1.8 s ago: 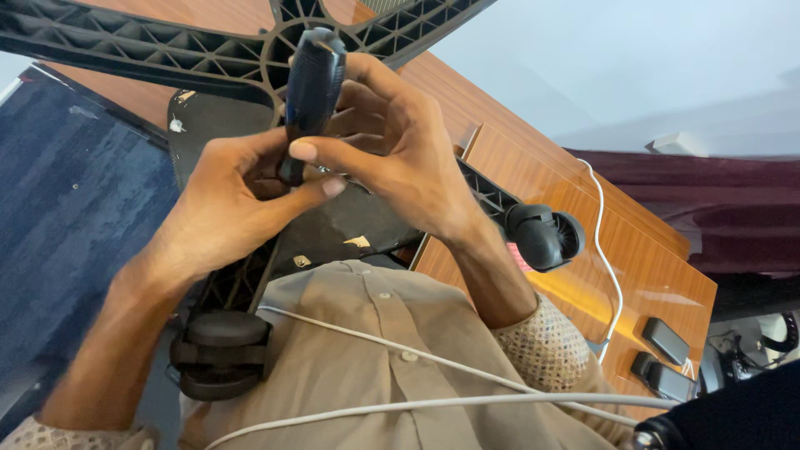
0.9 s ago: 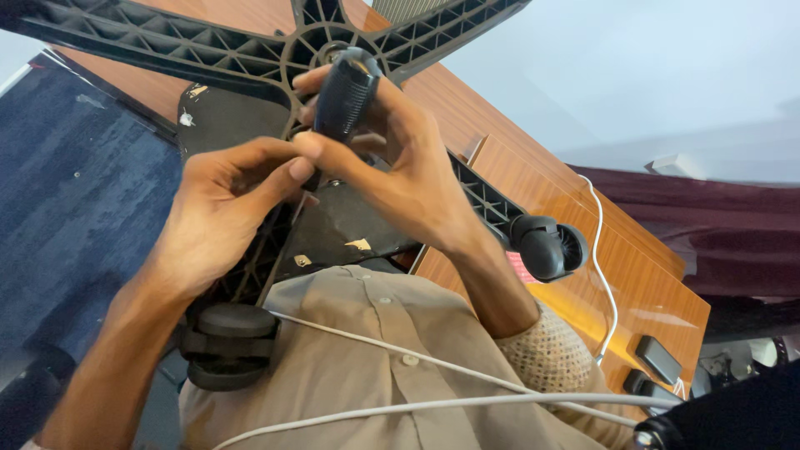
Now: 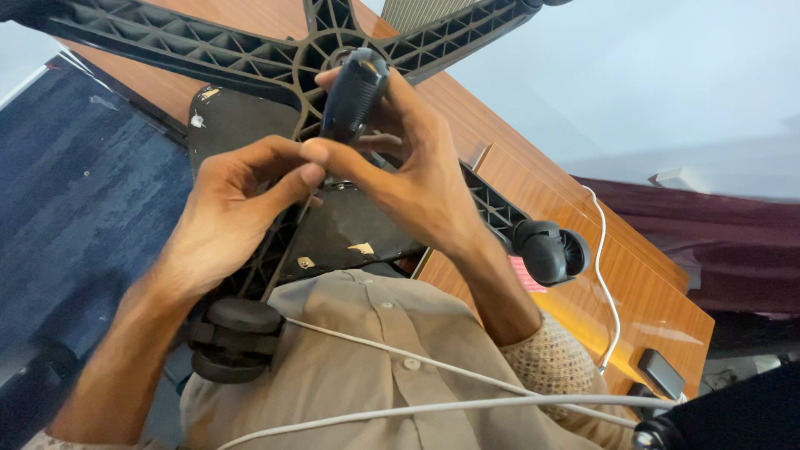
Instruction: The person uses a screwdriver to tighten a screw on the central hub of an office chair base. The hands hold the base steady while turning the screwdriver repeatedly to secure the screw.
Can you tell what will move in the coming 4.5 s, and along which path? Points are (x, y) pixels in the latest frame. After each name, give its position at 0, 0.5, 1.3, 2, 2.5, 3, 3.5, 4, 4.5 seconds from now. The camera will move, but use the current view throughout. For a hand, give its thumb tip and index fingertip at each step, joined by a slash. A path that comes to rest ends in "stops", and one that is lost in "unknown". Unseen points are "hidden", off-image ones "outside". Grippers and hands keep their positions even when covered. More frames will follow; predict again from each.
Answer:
black-handled screwdriver: (346, 116) (352, 120) (363, 126) (381, 63) (344, 97) (356, 94) (366, 100) (366, 113) (373, 114)
left hand: (319, 173)/(329, 158) (320, 170)/(332, 155) (337, 186)/(333, 158) (347, 129)/(355, 92) (324, 140)/(342, 116) (331, 143)/(349, 145) (336, 159)/(341, 139) (340, 165)/(346, 144) (337, 160)/(342, 143)
right hand: (317, 152)/(326, 75) (321, 150)/(330, 89) (326, 152)/(341, 89) (361, 86)/(381, 32) (355, 115)/(356, 41) (357, 114)/(361, 43) (358, 128)/(354, 56) (342, 140)/(350, 77) (346, 136)/(354, 80)

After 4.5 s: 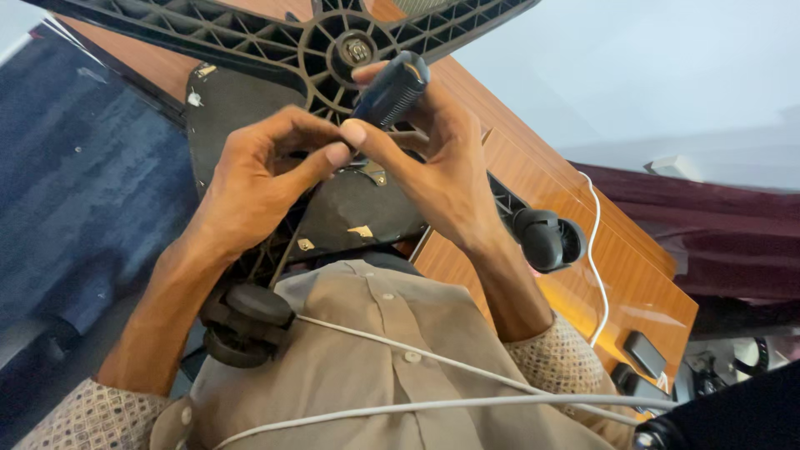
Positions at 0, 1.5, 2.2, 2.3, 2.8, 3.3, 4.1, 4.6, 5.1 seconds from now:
black-handled screwdriver: (379, 108) (357, 105) (352, 93) (340, 84) (333, 86) (336, 91) stops
left hand: (340, 154)/(346, 137) (328, 165)/(328, 129) (325, 147)/(334, 141) (313, 135)/(340, 143) (304, 141)/(335, 145) (310, 141)/(340, 152) (313, 139)/(338, 144) (308, 140)/(339, 141) (302, 133)/(337, 141)
right hand: (351, 131)/(359, 72) (333, 137)/(340, 71) (342, 121)/(336, 50) (342, 127)/(345, 49) (334, 125)/(333, 50) (339, 127)/(339, 60) (329, 134)/(324, 56) (343, 126)/(342, 50) (346, 128)/(351, 50)

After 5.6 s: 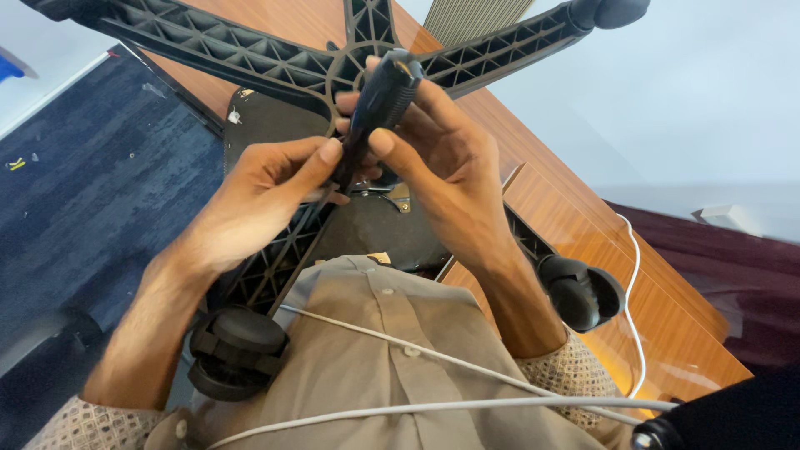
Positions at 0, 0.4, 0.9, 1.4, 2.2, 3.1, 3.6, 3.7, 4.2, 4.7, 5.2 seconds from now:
left hand: (341, 152)/(372, 158) (331, 154)/(365, 159) (337, 156)/(370, 160) (337, 152)/(367, 158) (334, 146)/(367, 155) (345, 163)/(361, 157) (346, 161)/(371, 156) (331, 153)/(371, 155) (337, 148)/(371, 155) (343, 171)/(352, 129) (351, 181)/(362, 146)
right hand: (375, 141)/(373, 66) (372, 150)/(379, 75) (382, 145)/(374, 79) (372, 137)/(373, 65) (379, 146)/(369, 75) (368, 142)/(371, 89) (377, 137)/(380, 77) (377, 143)/(379, 83) (372, 137)/(381, 64) (354, 146)/(375, 73) (352, 148)/(376, 83)

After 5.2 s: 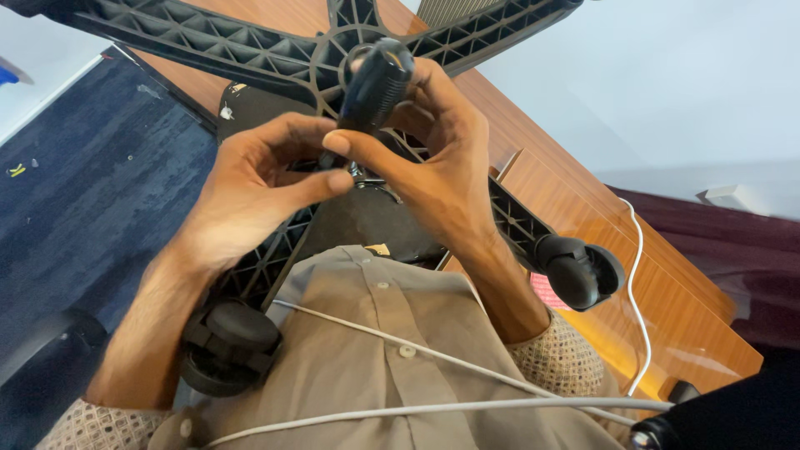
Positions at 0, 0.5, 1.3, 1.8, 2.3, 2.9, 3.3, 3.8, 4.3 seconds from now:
black-handled screwdriver: (365, 106) (370, 108) (340, 107) (372, 74) (361, 86) (353, 94) (358, 90) (353, 90) (356, 96)
left hand: (335, 175)/(346, 138) (339, 169)/(347, 137) (305, 133)/(346, 135) (348, 134)/(369, 105) (333, 136)/(365, 127) (344, 154)/(361, 130) (327, 137)/(356, 134) stops
right hand: (332, 140)/(355, 70) (342, 137)/(360, 75) (351, 134)/(350, 65) (375, 98)/(393, 37) (367, 112)/(360, 51) (353, 131)/(353, 73) (380, 116)/(369, 61) (370, 133)/(357, 71) (358, 135)/(355, 81)

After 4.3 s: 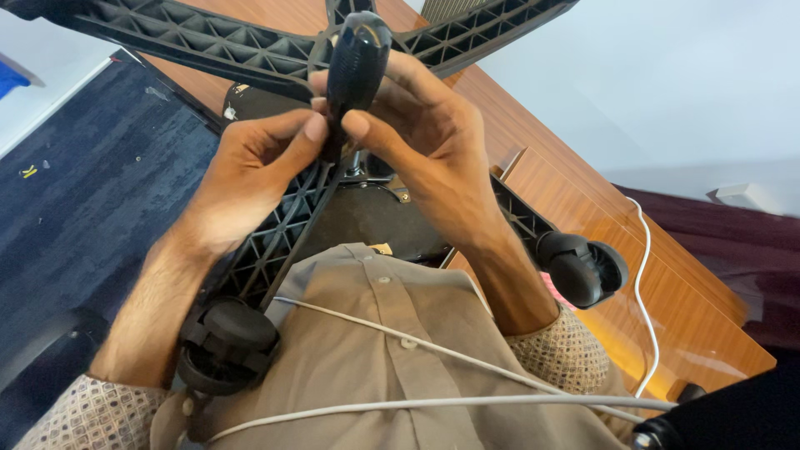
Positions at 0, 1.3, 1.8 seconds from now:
black-handled screwdriver: (350, 87) (367, 93) (366, 92)
left hand: (322, 132)/(349, 132) (347, 157)/(376, 147) (339, 154)/(365, 147)
right hand: (349, 125)/(346, 70) (359, 129)/(365, 47) (353, 123)/(354, 38)

